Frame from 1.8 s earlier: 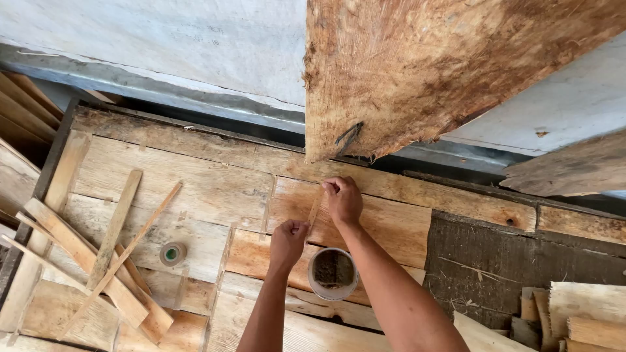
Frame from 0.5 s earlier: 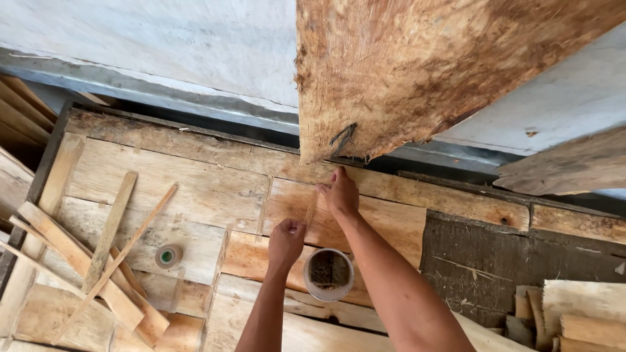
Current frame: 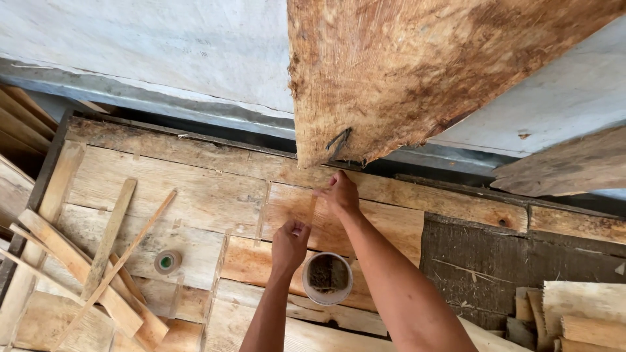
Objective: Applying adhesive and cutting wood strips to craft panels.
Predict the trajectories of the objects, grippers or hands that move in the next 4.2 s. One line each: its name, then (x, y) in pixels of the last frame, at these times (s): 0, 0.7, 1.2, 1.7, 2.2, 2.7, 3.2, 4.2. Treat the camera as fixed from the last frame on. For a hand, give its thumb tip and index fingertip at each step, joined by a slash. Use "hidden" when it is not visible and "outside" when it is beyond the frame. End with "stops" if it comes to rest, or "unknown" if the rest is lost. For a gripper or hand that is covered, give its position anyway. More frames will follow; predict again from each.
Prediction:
strip of brown paper tape: (312, 208) (322, 205) (328, 212) (336, 219) (402, 217) (401, 211) (399, 214) (393, 218)
left hand: (308, 224)/(304, 230) (330, 226)/(326, 230) (336, 233)/(334, 232) (331, 229)/(330, 226) (396, 224)/(394, 225) (398, 223)/(399, 230) (393, 225)/(395, 229) (394, 226)/(394, 235)
right hand: (313, 192)/(332, 186) (313, 192)/(333, 181) (314, 187)/(332, 182) (347, 187)/(345, 190) (417, 193)/(414, 198) (416, 193)/(415, 197) (404, 196)/(414, 197) (393, 205)/(412, 200)

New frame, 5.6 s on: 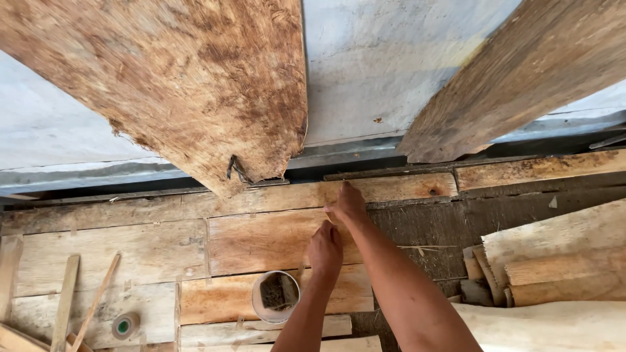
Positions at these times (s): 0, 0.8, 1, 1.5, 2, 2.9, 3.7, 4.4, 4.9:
clear plastic cup with sponge: (276, 296) (276, 296) (276, 296) (276, 296) (276, 296) (276, 296) (307, 270) (389, 232) (389, 233)
strip of brown paper tape: (330, 216) hidden hidden hidden hidden (217, 289) (258, 319) (336, 334) (349, 335)
left hand: (335, 227)/(332, 232) (342, 241)/(337, 238) (341, 244)/(337, 240) (338, 244)/(333, 238) (338, 261)/(338, 263) (222, 300)/(227, 296) (257, 327)/(262, 322) (341, 341)/(335, 333) outside
right hand: (324, 210)/(342, 188) (325, 209)/(344, 185) (324, 208)/(342, 187) (325, 200)/(342, 194) (325, 200)/(343, 197) (325, 214)/(333, 222) (327, 269)/(328, 264) (405, 242)/(411, 240) (357, 336)/(354, 335)

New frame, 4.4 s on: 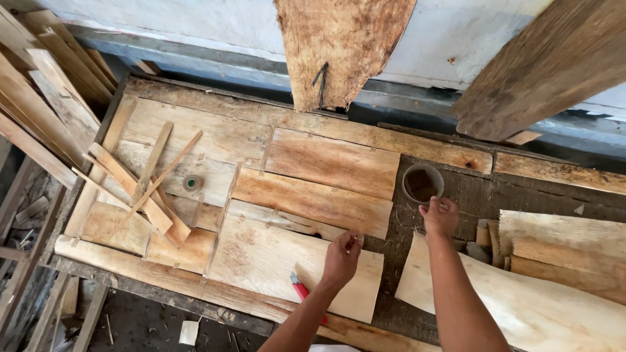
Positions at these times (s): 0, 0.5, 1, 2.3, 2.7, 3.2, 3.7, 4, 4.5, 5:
left hand: (361, 240)/(357, 236) (365, 258)/(368, 255) (319, 250)/(311, 233) (317, 257)/(310, 216) (313, 245)/(305, 214) (312, 240)/(300, 209) (312, 239)/(301, 209) (312, 240)/(301, 211) (313, 241)/(302, 212) (312, 245)/(297, 213)
right hand: (434, 197)/(440, 198) (373, 246)/(369, 248) (342, 263)/(352, 257) (342, 263)/(351, 246) (343, 265)/(352, 246) (342, 266)/(349, 247) (347, 261)/(350, 249) (349, 259)/(346, 228) (349, 261)/(345, 238) (349, 263)/(347, 241)

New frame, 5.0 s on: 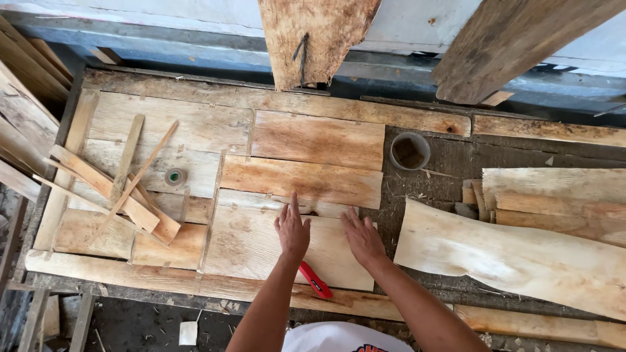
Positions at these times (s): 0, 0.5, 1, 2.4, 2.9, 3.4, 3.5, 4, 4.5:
strip of brown paper tape: hidden hidden hidden (417, 151) (416, 150) (409, 169) (405, 170) (366, 209) (357, 220)
left hand: (309, 222)/(291, 192) (309, 223)/(292, 193) (315, 209)/(308, 197) (404, 161)/(402, 170) (412, 158)/(411, 166) (405, 175)/(401, 183) (398, 178)/(396, 186) (364, 207)/(364, 213) (350, 234)/(349, 239)
right hand: (348, 235)/(343, 214) (348, 236)/(347, 218) (355, 227)/(354, 216) (420, 147)/(420, 151) (415, 147)/(439, 146) (413, 153)/(432, 154) (418, 151)/(435, 156) (374, 199)/(368, 206) (357, 216)/(357, 218)

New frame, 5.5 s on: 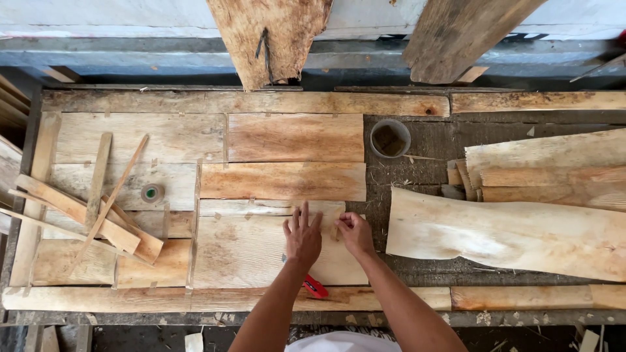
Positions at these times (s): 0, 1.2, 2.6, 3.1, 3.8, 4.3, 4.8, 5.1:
strip of brown paper tape: (339, 225) (328, 205) (331, 209) (325, 207) stops
left hand: (317, 232)/(319, 212) (318, 228)/(318, 212) (316, 227)/(317, 211) (313, 227)/(316, 211) (312, 226)/(315, 210) (316, 225)/(316, 198) (315, 228)/(315, 193) (320, 226)/(315, 192)
right hand: (336, 221)/(339, 220) (329, 207)/(334, 200) (331, 193)/(337, 191) (323, 190)/(341, 191) (325, 188)/(339, 192) (325, 187)/(339, 194) (325, 187)/(337, 192) (321, 195)/(338, 194)

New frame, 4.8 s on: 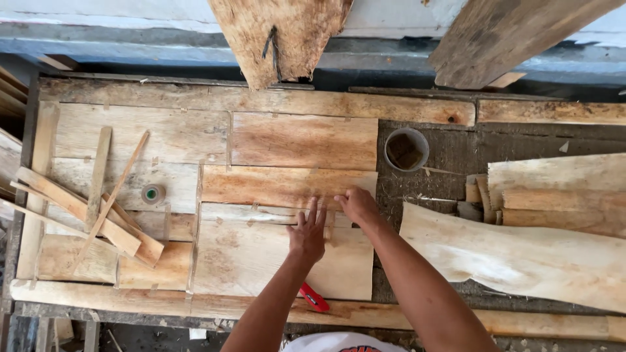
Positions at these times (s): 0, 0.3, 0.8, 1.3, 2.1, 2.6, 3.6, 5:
left hand: (320, 243)/(323, 206) (327, 241)/(323, 205) (321, 241)/(322, 206) (318, 242)/(323, 208) (326, 246)/(323, 209) (326, 245)/(320, 221) (347, 238)/(344, 236) (308, 210)/(313, 191)
right hand: (334, 198)/(347, 203) (329, 207)/(347, 207) (331, 206)/(348, 205) (330, 213)/(347, 206) (330, 217)/(347, 204) (331, 215)/(348, 193) (331, 214)/(348, 205) (332, 219)/(344, 213)

